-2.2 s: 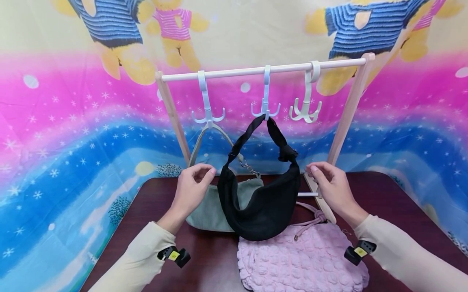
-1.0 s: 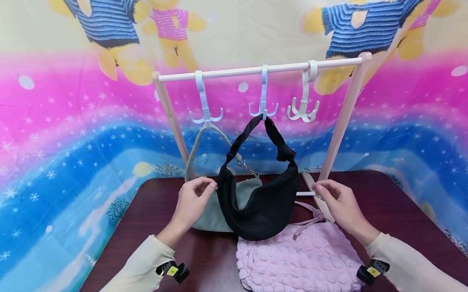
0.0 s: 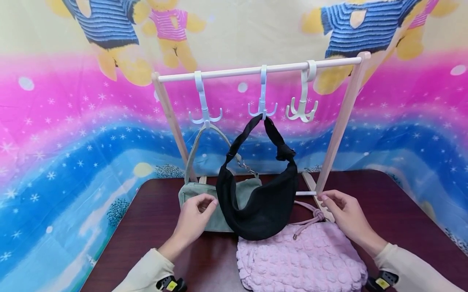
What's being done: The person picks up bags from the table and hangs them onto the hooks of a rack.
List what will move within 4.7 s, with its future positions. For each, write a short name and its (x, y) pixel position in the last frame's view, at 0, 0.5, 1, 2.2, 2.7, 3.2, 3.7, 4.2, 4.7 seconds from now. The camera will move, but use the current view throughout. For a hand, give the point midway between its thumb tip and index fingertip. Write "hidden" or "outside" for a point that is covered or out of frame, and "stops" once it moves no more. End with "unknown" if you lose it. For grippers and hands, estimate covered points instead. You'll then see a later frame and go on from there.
pink quilted handbag: (299, 258) (299, 258) (299, 258) (299, 261) (299, 265) (299, 267) (299, 271) stops
left hand: (220, 203) (223, 212) (232, 226) (246, 246) (246, 248) (246, 248) (250, 245) stops
right hand: (324, 198) (325, 202) (326, 208) (324, 224) (324, 225) (320, 229) (319, 236) stops

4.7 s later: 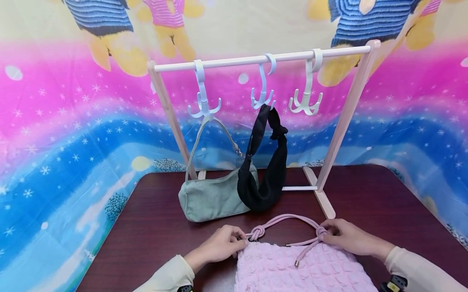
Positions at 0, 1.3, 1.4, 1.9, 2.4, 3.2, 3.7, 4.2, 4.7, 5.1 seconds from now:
left hand: (250, 244) (258, 236) (258, 237) (258, 238) (257, 238) (258, 236) (258, 233) stops
right hand: (321, 235) (320, 235) (320, 235) (320, 234) (318, 232) (321, 232) (320, 226) (321, 223) stops

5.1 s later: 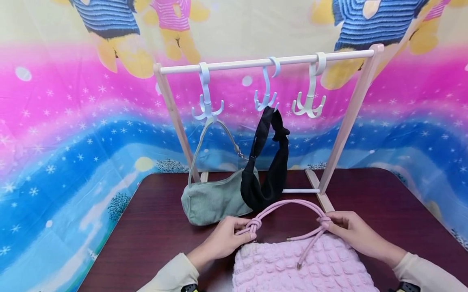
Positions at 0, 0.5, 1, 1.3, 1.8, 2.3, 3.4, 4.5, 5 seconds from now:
pink quilted handbag: (300, 268) (299, 265) (299, 263) (299, 262) (300, 260) (303, 258) (301, 250) (301, 231) (303, 228)
left hand: (260, 232) (258, 226) (258, 222) (257, 221) (260, 217) (261, 215) (262, 207) (264, 199) (265, 196)
right hand: (324, 224) (326, 220) (327, 216) (329, 215) (332, 211) (336, 208) (340, 200) (346, 188) (349, 182)

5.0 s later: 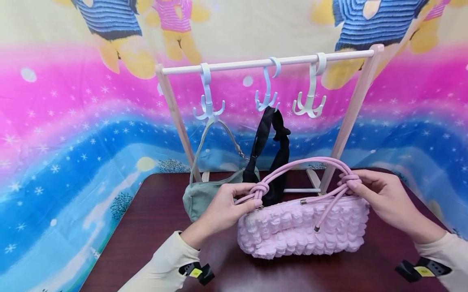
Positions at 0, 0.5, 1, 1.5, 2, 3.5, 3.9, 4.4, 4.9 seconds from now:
pink quilted handbag: (303, 227) (306, 221) (307, 216) (306, 212) (305, 209) (304, 198) (303, 196) stops
left hand: (265, 195) (267, 190) (270, 185) (268, 178) (267, 175) (269, 159) (270, 156) (271, 155) (274, 154)
right hand: (349, 181) (354, 176) (356, 170) (356, 165) (355, 161) (353, 153) (352, 152) (354, 150) (356, 148)

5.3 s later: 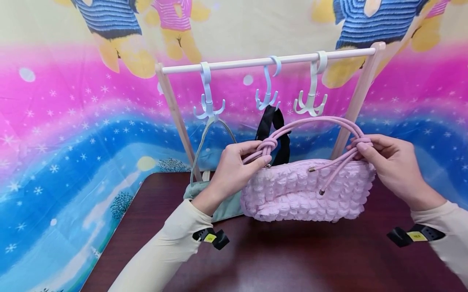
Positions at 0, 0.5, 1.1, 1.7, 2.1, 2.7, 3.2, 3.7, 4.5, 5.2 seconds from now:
pink quilted handbag: (307, 190) (307, 187) (308, 183) (308, 181) stops
left hand: (273, 151) (271, 147) (273, 142) (273, 140) (273, 138) (277, 133) (279, 132) (281, 131) (282, 129) (285, 130)
right hand: (358, 144) (360, 140) (361, 135) (361, 130) (360, 130) (360, 127) (361, 127) (358, 127) (356, 128) (355, 129)

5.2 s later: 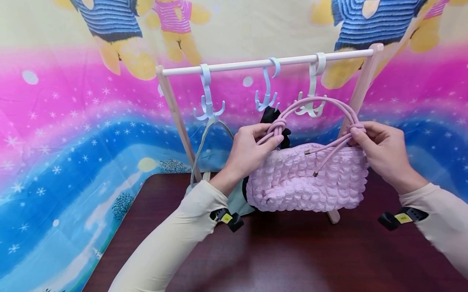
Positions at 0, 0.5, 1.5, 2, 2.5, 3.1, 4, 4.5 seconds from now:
pink quilted handbag: (307, 178) (306, 179) (305, 181) (305, 182) (305, 183) (304, 185) (303, 188) (303, 190)
left hand: (284, 131) (284, 132) (284, 135) (283, 136) (283, 138) (283, 140) (283, 145) (283, 149)
right hand: (354, 129) (350, 130) (350, 134) (349, 135) (347, 137) (347, 140) (345, 144) (343, 146)

